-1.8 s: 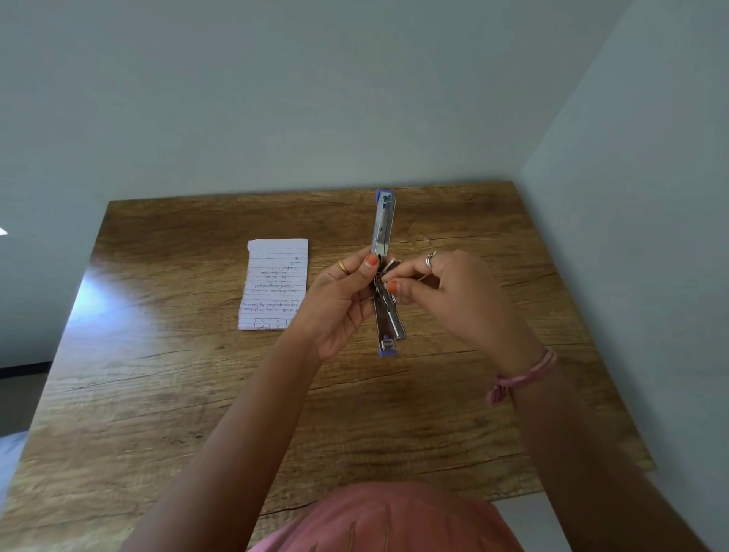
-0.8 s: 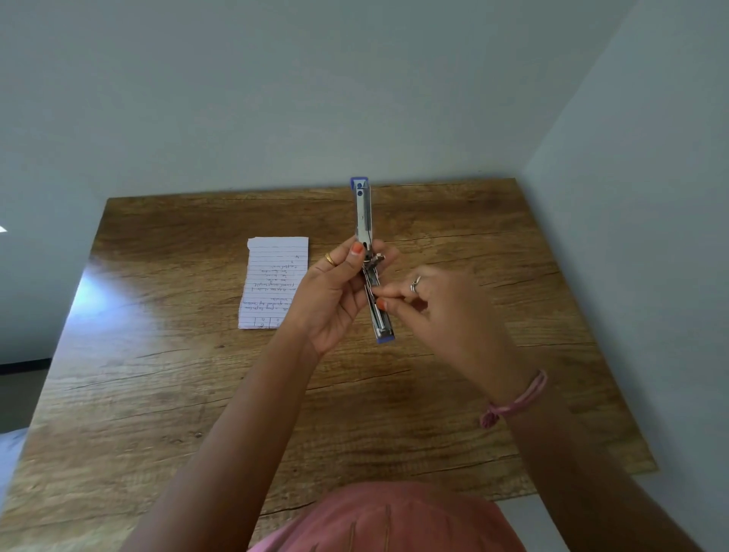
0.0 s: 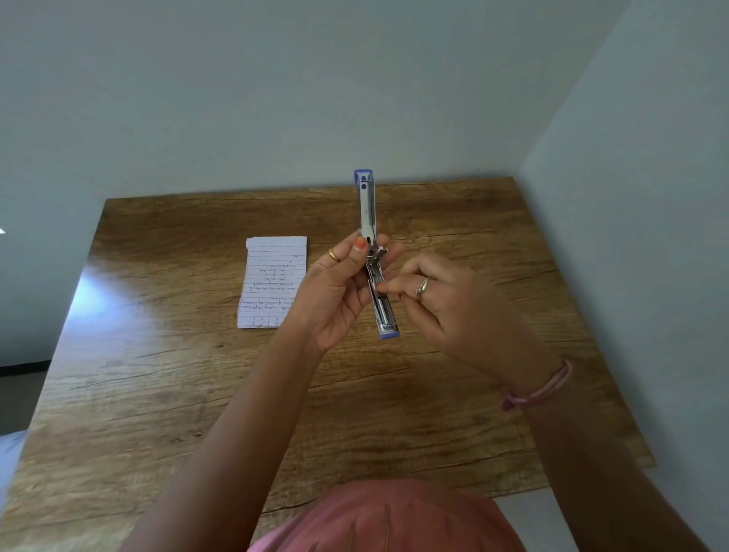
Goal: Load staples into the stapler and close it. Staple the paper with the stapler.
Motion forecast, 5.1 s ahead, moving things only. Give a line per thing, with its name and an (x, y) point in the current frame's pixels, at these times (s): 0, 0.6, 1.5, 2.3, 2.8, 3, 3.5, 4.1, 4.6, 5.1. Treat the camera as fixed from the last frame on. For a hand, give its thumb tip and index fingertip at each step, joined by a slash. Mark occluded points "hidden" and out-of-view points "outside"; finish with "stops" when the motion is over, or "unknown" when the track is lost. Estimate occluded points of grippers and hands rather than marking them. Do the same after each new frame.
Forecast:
small stapler with purple tips: (374, 255) (373, 249) (378, 260) (371, 250) (369, 267) (398, 272) (416, 300) (411, 309) (402, 305) (416, 284)
left hand: (366, 244)/(383, 228) (367, 239)/(384, 228) (374, 248)/(395, 239) (366, 242)/(382, 229) (359, 259)/(362, 235) (382, 290)/(386, 263) (406, 328)/(423, 315) (409, 335)/(422, 325) (396, 329)/(408, 322) (343, 317)/(351, 316)
right hand: (401, 292)/(380, 284) (411, 310)/(385, 287) (407, 330)/(392, 325) (428, 279)/(401, 280) (398, 296)/(402, 272) (410, 283)/(408, 267) (441, 263)/(384, 262) (419, 269)/(390, 288) (394, 285)/(376, 284) (398, 267)/(408, 294)

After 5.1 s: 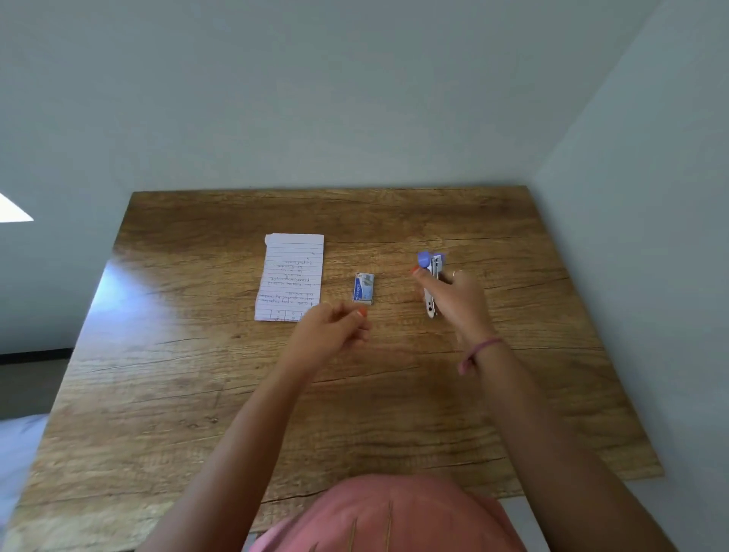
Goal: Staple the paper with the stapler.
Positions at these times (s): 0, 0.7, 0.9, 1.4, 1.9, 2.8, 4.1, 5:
small stapler with purple tips: (431, 285) (416, 280) (414, 282) (415, 284) (415, 284) (415, 284) (408, 285) (416, 286)
lined paper with handwriting: (290, 277) (290, 277) (290, 277) (297, 281) (301, 264) (424, 231) (324, 220) (351, 203)
left hand: (360, 313)/(367, 312) (270, 274)/(275, 268) (276, 271)/(252, 267) (314, 297)/(266, 282) (316, 278)/(314, 264) (312, 241)/(306, 245) (332, 250)/(318, 231) (369, 243)/(342, 209)
right hand: (414, 267)/(422, 294) (393, 269)/(420, 288) (392, 274)/(416, 288) (430, 284)/(428, 291) (446, 286)/(449, 293) (443, 263)/(437, 258) (398, 284)/(401, 289) (391, 290)/(404, 253)

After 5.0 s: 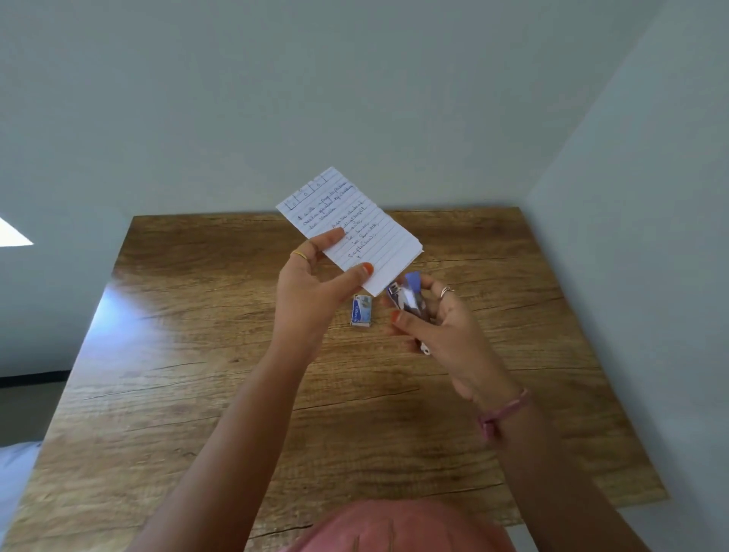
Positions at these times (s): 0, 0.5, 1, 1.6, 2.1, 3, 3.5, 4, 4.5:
small stapler with purple tips: (413, 310) (410, 312) (408, 312) (403, 313) (408, 314) (413, 312) (408, 317) (413, 316) (431, 307)
lined paper with handwriting: (350, 231) (372, 227) (378, 223) (382, 215) (382, 224) (368, 231) (371, 231) (367, 239) (343, 244)
left hand: (367, 268)/(341, 234) (386, 275)/(368, 230) (363, 247)/(306, 216) (417, 288)/(413, 280) (374, 255)/(388, 248) (395, 275)/(397, 262) (415, 291)/(404, 274) (371, 254)/(382, 246) (342, 252)/(345, 241)
right hand: (389, 314)/(401, 278) (408, 283)/(382, 285) (402, 287)/(383, 283) (396, 291)/(386, 290) (401, 287)/(383, 283) (407, 280)/(389, 278) (400, 290)/(382, 283) (401, 293)/(392, 284) (410, 304)/(428, 288)

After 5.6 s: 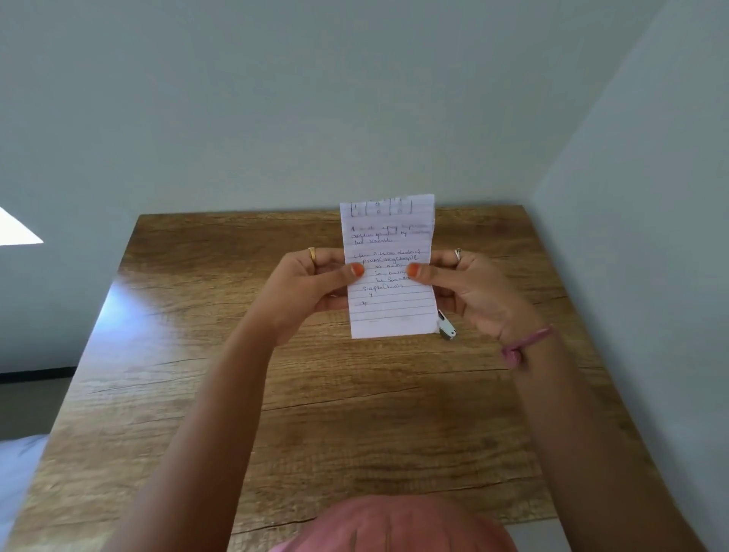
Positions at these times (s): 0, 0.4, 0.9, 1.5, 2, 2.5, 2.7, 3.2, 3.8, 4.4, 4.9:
small stapler with purple tips: (442, 321) (442, 321) (442, 321) (442, 321) (442, 321) (442, 321) (442, 321) (442, 321) (442, 321) (428, 307) (420, 308)
lined paper with handwriting: (390, 266) (392, 290) (393, 288) (387, 289) (382, 273) (382, 273) (378, 272) (373, 269) (368, 250) (349, 253) (366, 249)
left hand: (361, 270)/(371, 263) (353, 273)/(370, 271) (359, 259)/(373, 265) (367, 270)/(368, 257) (360, 237)/(361, 247) (361, 223)/(360, 234) (361, 221)/(360, 231) (357, 222)/(357, 231) (365, 268)/(368, 248) (357, 272)/(347, 245) (367, 273)/(367, 238)
right hand: (411, 276)/(401, 264) (417, 272)/(414, 276) (423, 261)/(415, 273) (381, 266)/(375, 261) (374, 255)/(376, 245) (381, 246)/(374, 246) (398, 261)/(378, 247) (390, 257)/(379, 249) (391, 265)/(389, 255) (421, 312)/(423, 291) (421, 288)/(391, 289)

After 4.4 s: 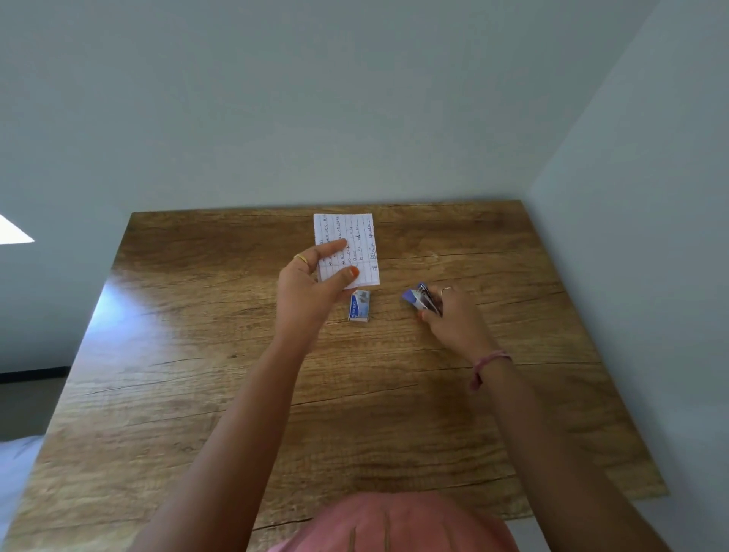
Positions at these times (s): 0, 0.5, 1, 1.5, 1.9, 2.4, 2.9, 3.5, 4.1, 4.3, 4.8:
small stapler with purple tips: (427, 305) (420, 308) (417, 309) (414, 305) (395, 324) (388, 312) (381, 303) (374, 301) (400, 294) stops
lined paper with handwriting: (346, 250) (364, 247) (371, 250) (374, 264) (375, 265) (379, 250) (380, 237) (374, 240) (366, 241) (367, 243) (374, 232)
left hand: (354, 269)/(345, 242) (365, 271)/(365, 235) (372, 281)/(378, 240) (376, 288)/(390, 250) (372, 288)/(385, 252) (365, 246)/(346, 217) (404, 276)/(399, 262) (363, 244)/(378, 242) (350, 237)/(361, 235) (354, 238)/(365, 242) (414, 265)/(405, 257)
right hand: (420, 309)/(421, 288) (419, 285)/(390, 287) (407, 274)/(386, 285) (411, 267)/(386, 275) (391, 291)/(375, 296) (391, 281)/(374, 280) (383, 269)/(373, 270) (378, 267)/(363, 267) (405, 260)/(384, 265) (400, 263)/(382, 269) (397, 262)/(383, 259)

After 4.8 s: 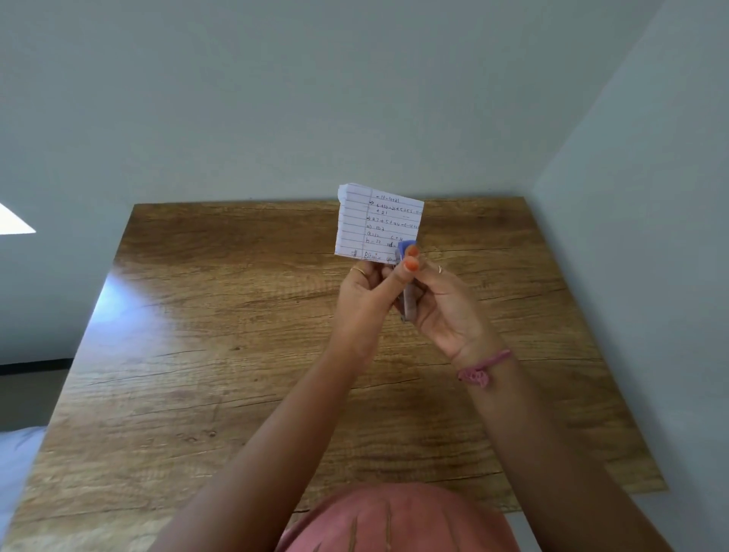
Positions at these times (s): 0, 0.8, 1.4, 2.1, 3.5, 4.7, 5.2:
lined paper with handwriting: (379, 225) (380, 228) (382, 229) (378, 232) (375, 241) (369, 238) (360, 237)
left hand: (420, 259)/(410, 251) (416, 260)/(412, 257) (419, 258)/(413, 260) (384, 260)/(402, 263) (414, 266)/(407, 267) (374, 259)/(383, 253) (366, 255)/(371, 246)
right hand: (402, 256)/(388, 253) (396, 259)/(383, 256) (399, 259)/(384, 254) (405, 254)/(382, 261) (396, 264)/(384, 263) (401, 260)/(377, 264) (401, 268)/(384, 267)

